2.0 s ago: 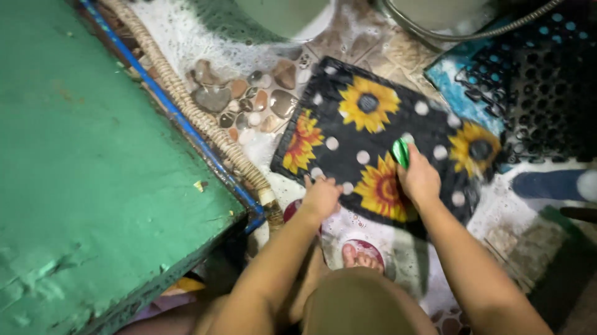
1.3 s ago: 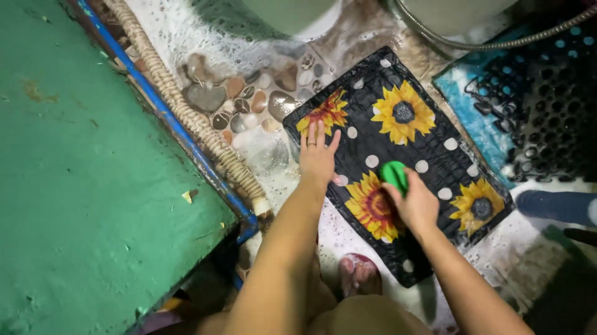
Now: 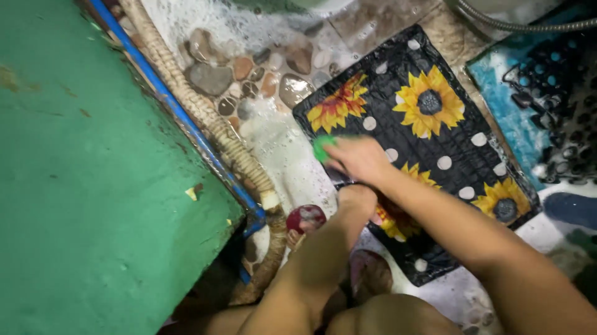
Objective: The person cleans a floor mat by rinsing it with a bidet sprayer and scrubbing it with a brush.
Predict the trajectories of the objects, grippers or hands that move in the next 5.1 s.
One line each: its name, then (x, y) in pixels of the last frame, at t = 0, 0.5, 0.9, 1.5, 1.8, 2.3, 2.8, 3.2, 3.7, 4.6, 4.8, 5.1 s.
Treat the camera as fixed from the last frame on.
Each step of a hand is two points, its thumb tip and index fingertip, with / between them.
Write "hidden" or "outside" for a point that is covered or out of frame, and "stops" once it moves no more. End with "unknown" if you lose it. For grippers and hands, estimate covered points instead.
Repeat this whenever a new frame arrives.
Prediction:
black sunflower-print floor mat: (416, 154) (418, 151) (417, 151) (417, 148) (416, 153) (421, 153) (421, 157) (417, 158) (420, 159) (423, 159) (422, 161) (421, 167)
green scrub brush: (328, 150) (351, 160) (299, 95) (299, 107) (346, 155) (323, 78) (312, 113) (393, 46) (435, 27) (326, 124) (413, 73) (401, 95)
left hand: (377, 225)/(367, 200) (380, 222)/(366, 217) (379, 224)/(367, 217) (384, 221)/(368, 215) (379, 220)/(360, 216) (385, 224)/(366, 209) (338, 166)/(306, 124) (344, 164)/(304, 122) (343, 167)/(303, 124) (342, 169)/(303, 124) stops
right hand: (327, 164)/(324, 147) (346, 171)/(342, 152) (295, 108)/(296, 87) (297, 121)/(301, 111) (342, 167)/(343, 147) (315, 91)/(323, 69) (307, 124)/(318, 104) (384, 55)/(402, 40) (414, 42)/(439, 24) (325, 141)/(329, 119) (401, 90)/(418, 71) (395, 110)/(414, 91)

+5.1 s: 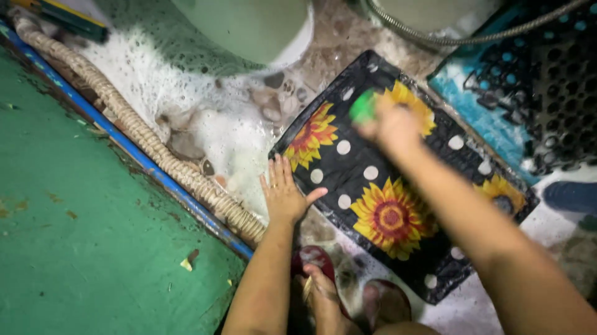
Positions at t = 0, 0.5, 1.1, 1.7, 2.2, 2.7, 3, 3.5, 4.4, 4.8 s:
black sunflower-print floor mat: (399, 174) (401, 167) (396, 168) (401, 168) (401, 168) (403, 165) (403, 172) (399, 171) (404, 162) (404, 164)
green scrub brush: (365, 109) (416, 84) (422, 107) (452, 95) (434, 89) (378, 82) (345, 106) (357, 65) (341, 146) (360, 139)
right hand: (362, 124)/(376, 103) (402, 93)/(423, 75) (411, 113)/(433, 93) (437, 100)/(462, 84) (418, 99)/(444, 82) (374, 95)/(388, 81) (346, 125)/(347, 103) (349, 80)/(364, 69) (343, 165)/(346, 143) (362, 162)/(372, 141)

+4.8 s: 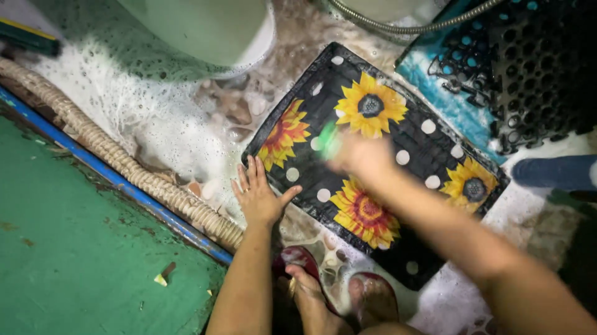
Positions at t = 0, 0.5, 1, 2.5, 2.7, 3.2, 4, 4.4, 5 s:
black sunflower-print floor mat: (374, 162) (371, 162) (371, 163) (350, 142) (349, 141) (352, 139) (327, 114) (336, 119) (334, 121)
green scrub brush: (329, 140) (403, 102) (412, 94) (323, 201) (335, 217) (364, 224) (323, 129) (355, 214) (346, 224)
left hand: (301, 190)/(255, 158) (301, 190)/(254, 158) (300, 191)/(254, 158) (264, 141)/(243, 116) (264, 139)/(241, 114) (265, 138)/(243, 112) (292, 140)/(273, 111) (297, 138)/(280, 109) (294, 140)/(276, 111)
right hand: (334, 163)/(342, 141) (387, 112)/(409, 89) (401, 102)/(422, 81) (320, 219)/(322, 216) (332, 234)/(332, 232) (361, 243)/(359, 240) (312, 144)/(329, 140) (351, 232)/(351, 229) (341, 240)/(344, 237)

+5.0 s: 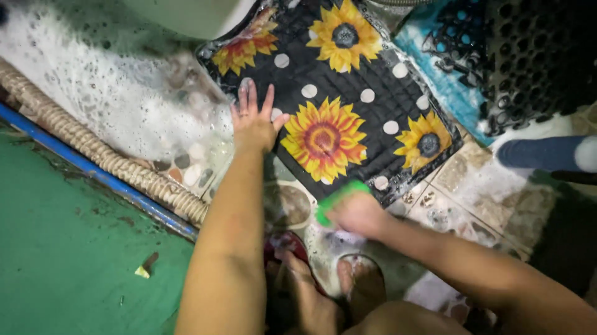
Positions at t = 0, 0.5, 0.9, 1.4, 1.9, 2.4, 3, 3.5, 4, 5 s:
black sunflower-print floor mat: (331, 95) (337, 93) (339, 99) (343, 98) (346, 102) (352, 94) (348, 100) (349, 103) (353, 101) (355, 103)
green scrub brush: (340, 201) (340, 143) (369, 166) (404, 196) (379, 210) (346, 155) (435, 103) (433, 115) (423, 137) (443, 124)
left hand: (289, 114)/(271, 82) (309, 139)/(306, 117) (312, 143)/(307, 121) (313, 141)/(308, 117) (316, 145)/(311, 122) (314, 158)/(302, 130) (360, 203)/(324, 144) (360, 205)/(324, 145) (364, 205)/(328, 144) (363, 202)/(332, 143)
right hand: (335, 217)/(337, 215) (323, 166)/(339, 155) (357, 179)/(372, 172) (378, 215)/(397, 205) (364, 235)/(379, 225) (338, 165)/(352, 141) (423, 114)/(447, 95) (422, 128)/(440, 118) (414, 144)/(433, 133) (429, 131)/(454, 111)

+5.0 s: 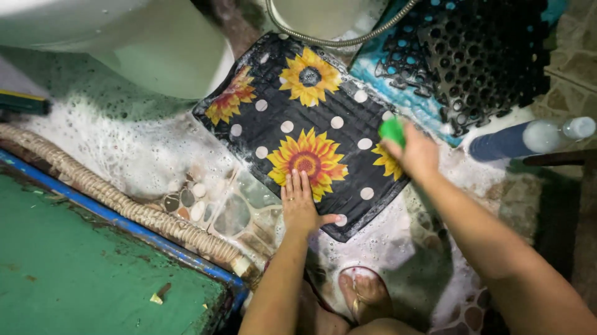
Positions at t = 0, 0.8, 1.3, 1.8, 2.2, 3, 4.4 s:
black sunflower-print floor mat: (309, 132) (311, 136) (311, 136) (311, 136) (310, 133) (309, 172) (307, 164)
green scrub brush: (394, 132) (395, 152) stops
metal bidet sprayer with hose: hidden outside (340, 21) (338, 132) (337, 142) (349, 176) (321, 201)
left hand: (340, 220)/(300, 171) (329, 24)/(340, 31) (339, 88)/(341, 78) (309, 173)/(302, 166) (260, 147)/(245, 155) (272, 225)/(256, 227) (209, 182)/(202, 176)
right hand: (383, 142)/(401, 119) outside (376, 104)/(362, 78) (344, 134)/(335, 146) (345, 158)/(335, 168) (351, 186)/(342, 195) (334, 202)/(320, 210)

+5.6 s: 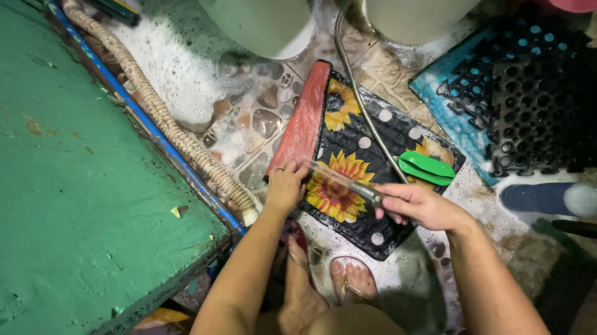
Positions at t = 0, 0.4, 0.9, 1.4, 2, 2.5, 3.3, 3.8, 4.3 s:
black sunflower-print floor mat: (364, 163) (370, 165) (366, 164) (346, 157) (329, 141) (336, 145) (330, 127) (331, 129) (320, 129)
metal bidet sprayer with hose: (369, 195) (402, 149) (385, 166) (411, 151) (418, 151) (388, 168) (344, 205) (331, 178) (336, 190)
left hand: (302, 186)/(306, 170) (303, 186)/(303, 178) (298, 182)/(301, 173) (243, 130)/(237, 126) (227, 117)/(217, 114) (320, 187)/(299, 145) (309, 188)/(281, 146) (306, 193)/(282, 164) (301, 198)/(272, 157)
right hand: (387, 196)/(370, 191) (403, 156)/(392, 165) (396, 166)/(379, 167) (416, 156)/(403, 170) (430, 156)/(420, 149) (388, 181)/(381, 166) (360, 210)/(353, 198) (341, 188)/(330, 177) (349, 195)/(339, 187)

